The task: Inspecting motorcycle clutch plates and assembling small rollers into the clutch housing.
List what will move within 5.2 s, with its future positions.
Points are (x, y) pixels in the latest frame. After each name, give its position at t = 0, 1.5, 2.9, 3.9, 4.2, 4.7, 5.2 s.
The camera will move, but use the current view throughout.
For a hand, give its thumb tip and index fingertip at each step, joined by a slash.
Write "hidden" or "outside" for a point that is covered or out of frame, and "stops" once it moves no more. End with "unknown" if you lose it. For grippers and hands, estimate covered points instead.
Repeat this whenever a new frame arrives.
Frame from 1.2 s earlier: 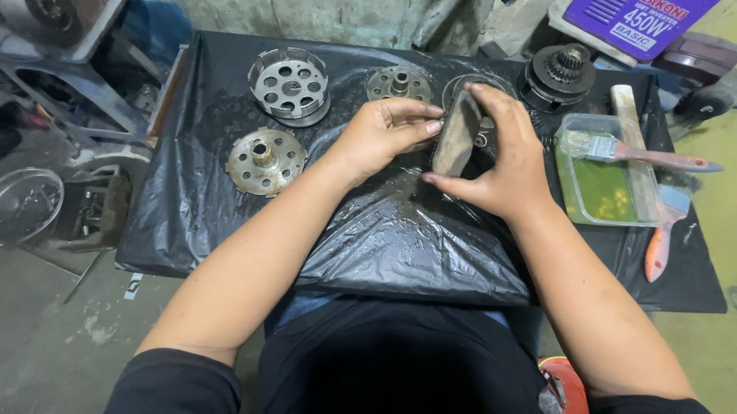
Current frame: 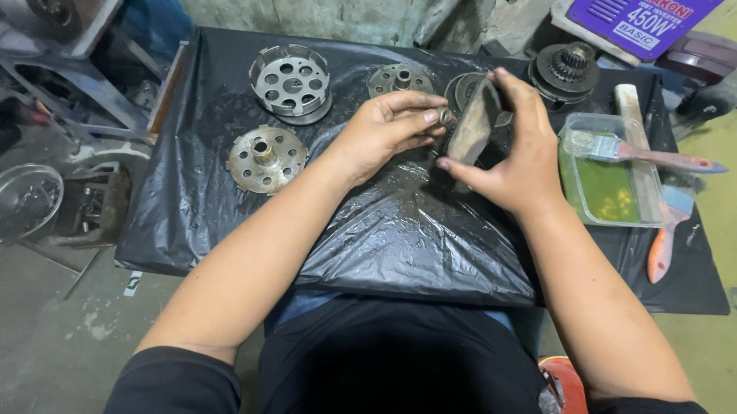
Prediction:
wooden wire brush: (473, 124) (461, 145) (458, 145) (464, 132) (464, 133) (485, 129) (528, 108)
left hand: (431, 118)/(443, 104) (420, 103)/(431, 101) (420, 110)/(431, 111) (380, 92)/(379, 90) (385, 102)/(386, 99) (386, 103)/(391, 95) (392, 106)/(391, 100)
right hand: (442, 159)/(501, 71) (439, 186)/(477, 90) (440, 190)/(475, 91) (439, 170)/(489, 78) (437, 170)/(488, 80) (459, 147)/(495, 74) (497, 113)/(529, 69)

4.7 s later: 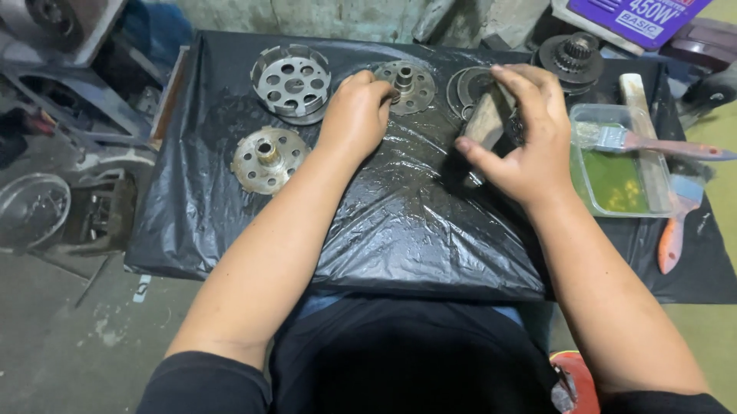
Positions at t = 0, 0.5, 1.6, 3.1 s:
wooden wire brush: (486, 124) (528, 103) (586, 69) (529, 89)
small metal ring washer: (486, 134) (486, 134) (486, 134) (453, 123)
left hand: (386, 102)/(391, 94) (392, 105)/(391, 99) (466, 153)/(462, 139) (448, 139)/(459, 110)
right hand: (460, 143)/(495, 69) (498, 109)/(529, 63) (626, 75)/(605, 43) (519, 107)/(543, 53)

